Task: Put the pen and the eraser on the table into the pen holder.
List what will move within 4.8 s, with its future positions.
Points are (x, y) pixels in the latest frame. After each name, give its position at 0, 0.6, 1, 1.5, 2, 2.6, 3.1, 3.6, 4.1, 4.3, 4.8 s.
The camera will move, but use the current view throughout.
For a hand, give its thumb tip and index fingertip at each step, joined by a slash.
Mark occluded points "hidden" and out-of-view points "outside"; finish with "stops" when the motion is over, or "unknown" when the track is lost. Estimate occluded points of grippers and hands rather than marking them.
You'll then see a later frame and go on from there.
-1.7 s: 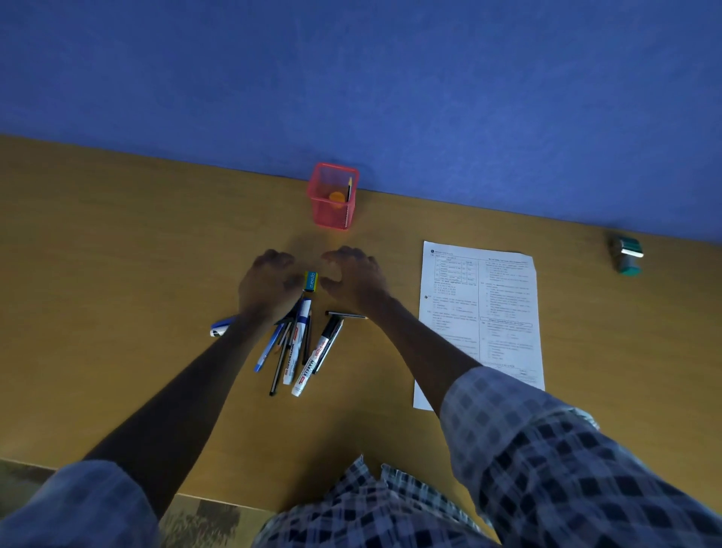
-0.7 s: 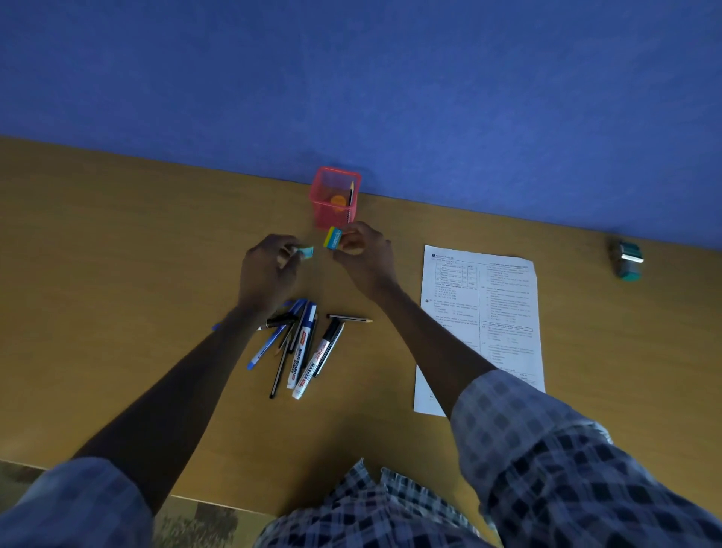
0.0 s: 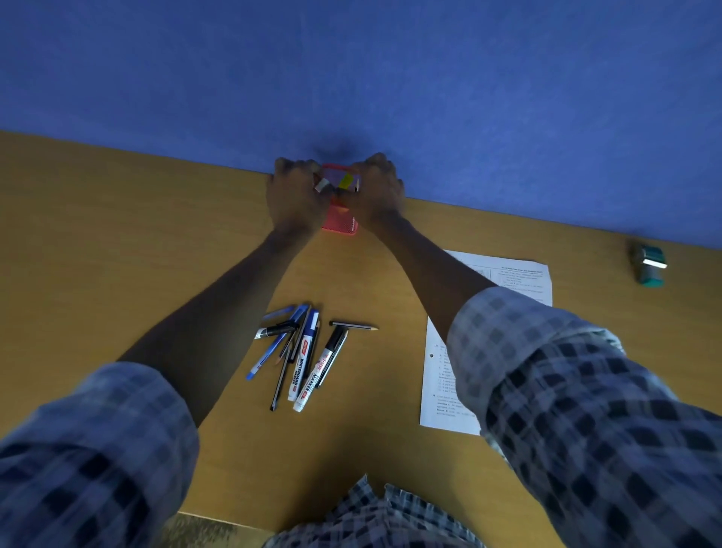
small teal eraser: (323, 184) (334, 217) (334, 217) (334, 217) (334, 217) (334, 217) hidden hidden hidden hidden hidden
short black pencil: (353, 325) (353, 325) (353, 325) (352, 332) (349, 282) (366, 189) hidden hidden hidden hidden hidden
blue capped pen: (274, 345) (274, 345) (274, 345) (269, 357) (303, 301) (323, 172) (345, 200) stops
thin blue ballpoint pen: (278, 313) (278, 313) (278, 313) (278, 313) (278, 313) (278, 313) (278, 313) (278, 313) (279, 326) (280, 322) (276, 251)
white marker with blue cap: (303, 355) (303, 355) (303, 355) (303, 355) (303, 355) (303, 355) (303, 355) (303, 355) (304, 355) (306, 355) (325, 293)
left hand: (326, 185)/(321, 179) (313, 242)/(307, 242) (301, 301)/(300, 296) (300, 309)/(298, 309) (317, 265)/(319, 258) (320, 151)/(317, 145) (333, 183)/(316, 163) (296, 291)/(293, 286) (284, 309)/(286, 306) (282, 310)/(289, 307) (279, 244)/(289, 235)
right hand: (334, 190)/(350, 176) (345, 240)/(343, 225) (342, 311)/(338, 303) (355, 325)/(351, 320) (360, 279)/(355, 277) (372, 184)/(367, 184) (361, 187)/(364, 182) (334, 279)/(335, 271) (305, 312)/(316, 309) (309, 311)/(316, 309) (341, 251)/(340, 248)

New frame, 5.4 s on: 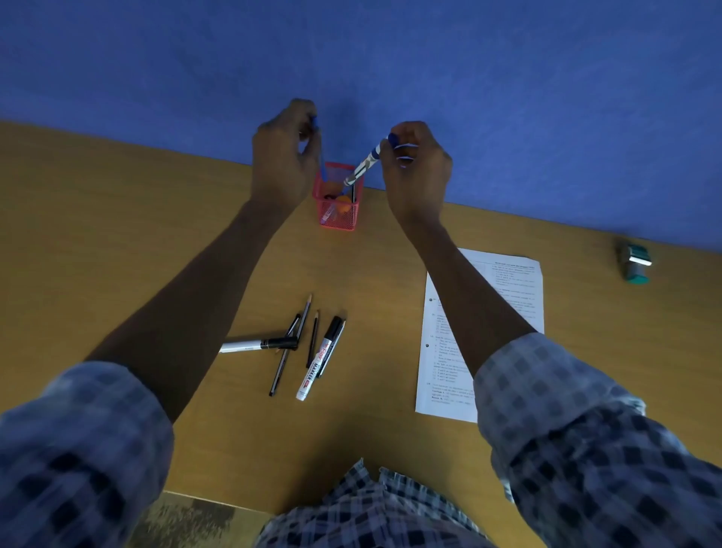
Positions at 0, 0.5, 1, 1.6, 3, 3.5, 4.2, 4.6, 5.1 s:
thin blue ballpoint pen: (315, 147) (327, 163) (335, 175) stops
white marker with blue cap: (370, 160) (343, 176) stops
striped black pencil: (305, 316) (305, 316) (305, 316) hidden (324, 172) hidden hidden hidden hidden
dark pencil: (312, 339) (312, 339) (312, 339) (309, 346) (340, 180) hidden hidden hidden hidden
striped black pencil: (293, 327) (293, 327) (293, 327) (293, 327) (293, 327) (293, 327) (293, 327) (292, 321) (297, 302)
left hand: (313, 127)/(311, 121) (328, 160)/(323, 144) (309, 251)/(303, 243) (307, 298)/(305, 298) (315, 140)/(315, 137) (314, 190)/(315, 194) (301, 245)/(295, 239) (300, 318)/(293, 312) (296, 299)/(299, 297)
right hand: (390, 146)/(394, 140) (353, 163)/(355, 160) (349, 253)/(348, 250) (314, 308)/(317, 310) (355, 165)/(355, 166) (345, 195)/(347, 193) (347, 249)/(352, 242) (326, 324)/(344, 313) (328, 315)/(340, 314)

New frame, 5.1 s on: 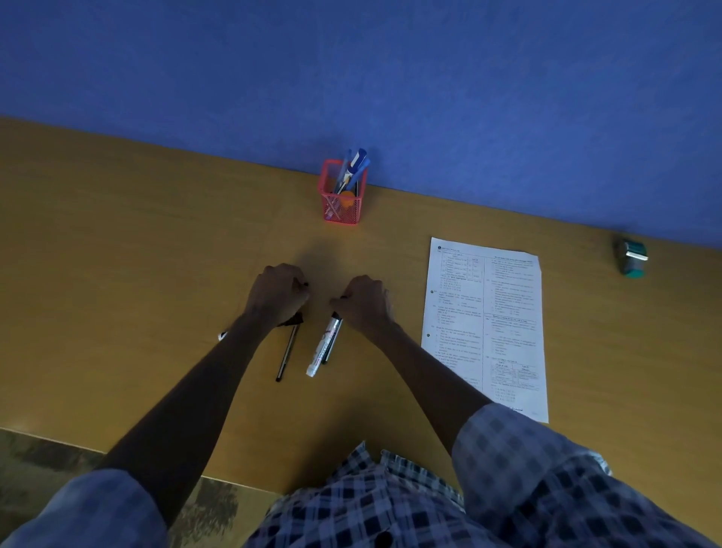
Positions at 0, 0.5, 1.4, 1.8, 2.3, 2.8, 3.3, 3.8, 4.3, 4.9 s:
striped black pencil: (302, 292) (306, 189) (328, 185) (328, 185) (328, 185) (328, 185) hidden hidden hidden hidden
white marker with black cap: (326, 339) (354, 208) (357, 191) stops
striped black pencil: (287, 355) (287, 355) (287, 355) (287, 355) (298, 343) (287, 329) (326, 161) hidden hidden hidden
striped black pencil: (333, 341) (333, 341) (333, 341) (333, 341) (344, 341) (339, 295) (370, 149) hidden hidden hidden
white marker with black cap: (223, 334) (223, 334) (223, 334) (223, 334) (223, 334) (223, 334) (223, 334) (223, 334) (244, 280) (274, 232)
left hand: (302, 289)/(305, 288) (297, 179)/(297, 173) (325, 171)/(315, 160) (294, 275)/(283, 271) (282, 324)/(277, 320) (284, 301)/(282, 303) (316, 134)/(319, 126) (332, 163)/(332, 166) (281, 252)/(275, 239) (280, 240)/(279, 231)
right hand: (332, 304)/(344, 304) (383, 186)/(381, 197) (359, 181)/(375, 170) (343, 285)/(352, 282) (346, 307)/(347, 302) (344, 266)/(344, 262) (394, 137)/(392, 139) (369, 161)/(367, 166) (377, 175)/(378, 172) (349, 178)/(352, 181)

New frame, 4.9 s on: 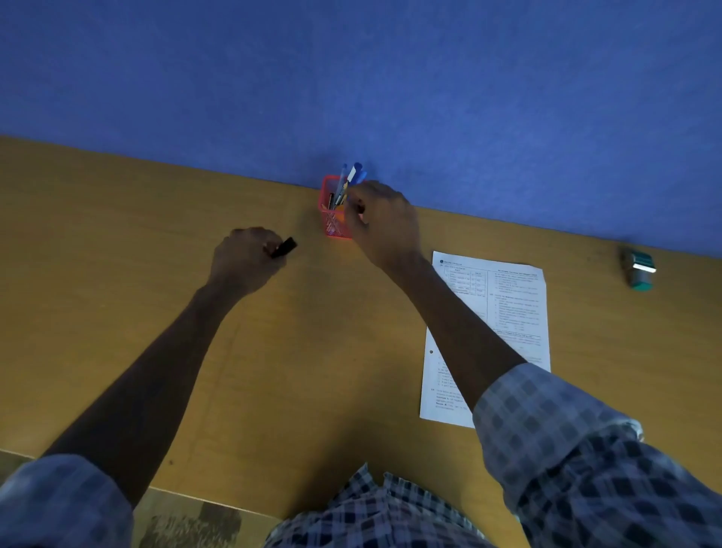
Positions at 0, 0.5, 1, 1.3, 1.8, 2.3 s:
white marker with black cap: (276, 251) (345, 167) (340, 183) (335, 189) stops
left hand: (282, 258)/(281, 249) (341, 184)/(327, 152) (335, 213)/(332, 193) (332, 212)/(331, 203) (340, 216)/(339, 200) (333, 211)/(334, 203)
right hand: (350, 198)/(353, 200) (355, 152)/(362, 143) (346, 165)/(357, 160) (333, 178)/(335, 177) (385, 210)/(391, 195) (449, 334)/(471, 299)

